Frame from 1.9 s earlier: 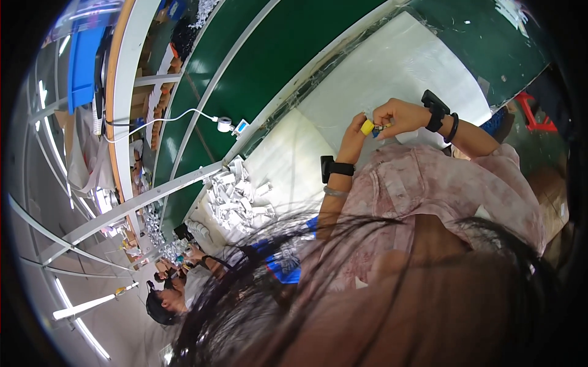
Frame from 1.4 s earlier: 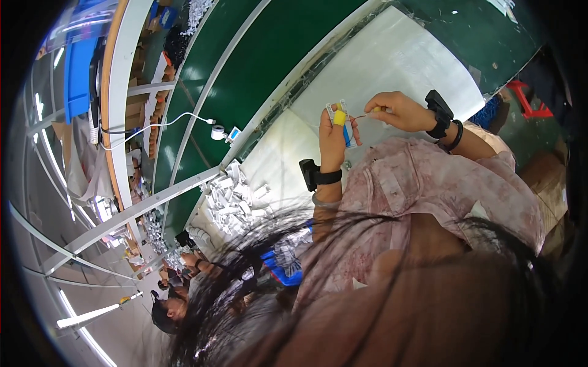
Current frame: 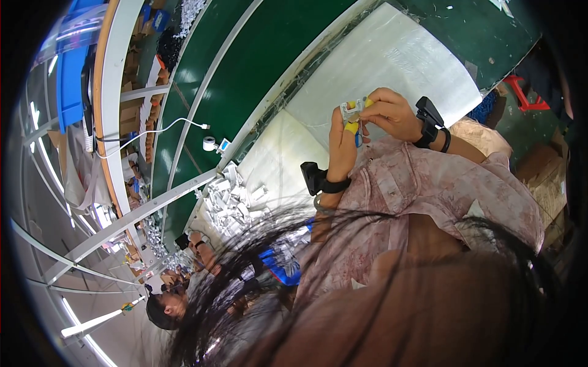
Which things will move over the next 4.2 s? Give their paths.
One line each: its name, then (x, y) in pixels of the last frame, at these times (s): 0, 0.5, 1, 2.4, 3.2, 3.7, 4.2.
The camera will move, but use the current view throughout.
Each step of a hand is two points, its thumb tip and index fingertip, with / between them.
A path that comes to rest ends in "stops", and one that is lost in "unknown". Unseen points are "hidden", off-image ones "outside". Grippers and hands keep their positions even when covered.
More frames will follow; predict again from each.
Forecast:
white handheld mini fan with blue battery: (353, 117) (353, 117) (353, 115) (358, 109) (359, 115) (367, 118) (358, 119)
left hand: (352, 119)/(354, 105) (354, 123)/(354, 106) (355, 121)/(355, 110) (341, 115)/(352, 106) (339, 115)/(364, 120) (347, 116)/(367, 119) (341, 103)/(367, 114)
right hand: (368, 118)/(366, 115) (367, 119)/(365, 114) (367, 119)/(365, 115) (384, 104)/(365, 71) (371, 99)/(354, 76) (369, 107)/(355, 88) (353, 106)/(356, 93)

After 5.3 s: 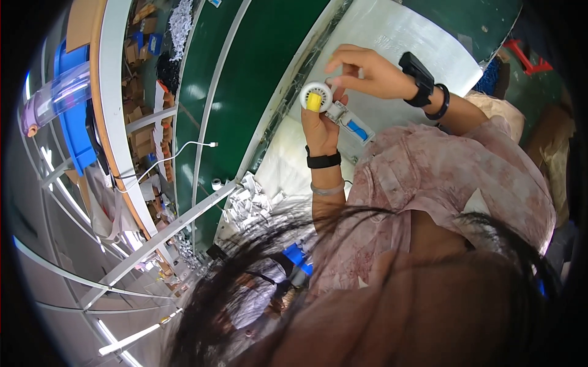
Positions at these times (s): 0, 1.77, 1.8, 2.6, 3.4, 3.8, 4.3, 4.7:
white handheld mini fan with blue battery: (334, 111) (322, 123) (322, 122) (320, 123) (320, 123) (319, 122) (315, 132) (313, 147)
left hand: (313, 95)/(320, 85) (308, 113)/(294, 105) (309, 113)/(294, 105) (294, 119)/(298, 100) (299, 115)/(295, 104) (290, 121)/(295, 101) (285, 133)/(290, 116) (287, 152)/(292, 137)
right hand: (340, 88)/(331, 75) (353, 135)/(333, 118) (353, 135)/(333, 118) (355, 136)/(331, 113) (354, 133)/(329, 119) (356, 130)/(337, 112) (370, 121)/(356, 112) (374, 131)/(365, 125)

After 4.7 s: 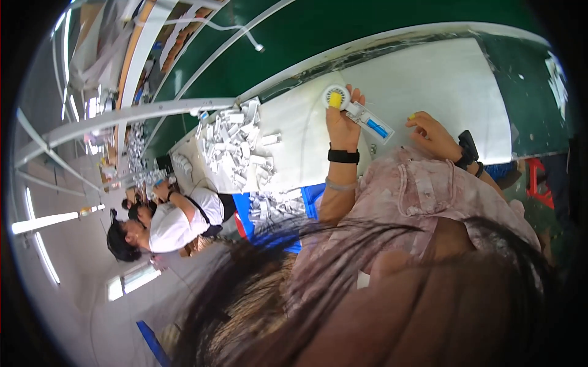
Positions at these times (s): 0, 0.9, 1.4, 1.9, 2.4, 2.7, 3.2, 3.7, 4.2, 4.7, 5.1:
white handheld mini fan with blue battery: (354, 111) (298, 176) (282, 164) (294, 145) (309, 127) (306, 124) (296, 116) (300, 114) (306, 109) (310, 103) (299, 59)
white plastic fan handle cover: (270, 139) (270, 139) (280, 134) (343, 137) (362, 141) (340, 117) (291, 129) (288, 127) (293, 129) (303, 120) (305, 70)
left hand: (329, 99)/(339, 89) (290, 172)/(289, 165) (274, 158)/(280, 149) (280, 136)/(287, 127) (287, 119)/(296, 109) (289, 116)/(292, 106) (292, 105)/(287, 98) (300, 105)/(291, 97) (316, 106)/(299, 92) (316, 100)/(306, 87) (303, 58)/(296, 50)
right hand: (414, 135)/(409, 126) (292, 139)/(287, 128) (308, 122)/(298, 115) (361, 138)/(360, 136) (371, 129)/(366, 140) (366, 123)/(363, 122) (325, 133)/(325, 109) (326, 132)/(328, 108) (333, 126)/(338, 127) (347, 110)/(345, 125) (403, 95)/(401, 107)

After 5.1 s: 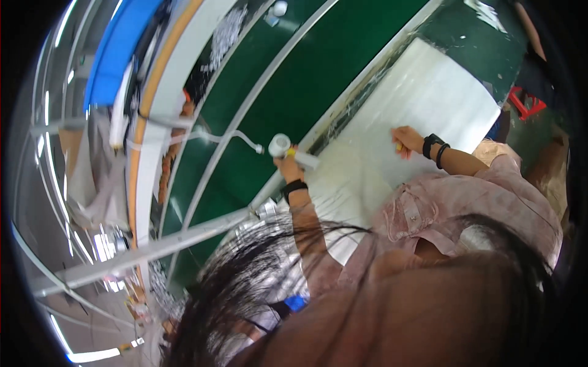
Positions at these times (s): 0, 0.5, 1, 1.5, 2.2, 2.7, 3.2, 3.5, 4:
white handheld mini fan with blue battery: (291, 152) (254, 148) (263, 164) stops
white plastic fan handle cover: (307, 161) (287, 166) (267, 172) stops
left hand: (291, 150)/(281, 146) (292, 94)/(284, 85) (293, 84)/(286, 72) (336, 84)/(334, 69) (362, 110)/(369, 98) (331, 127)/(335, 115) (344, 153)/(342, 142) (361, 158)/(359, 148) (377, 189)/(377, 180)
right hand: (390, 131)/(394, 142) (387, 132)/(391, 147) (384, 134)/(387, 144) (376, 134)/(376, 141) (375, 143)/(377, 142) (408, 147)/(405, 135) (414, 153)/(407, 142) (419, 166)/(408, 158) (419, 167)/(408, 161)

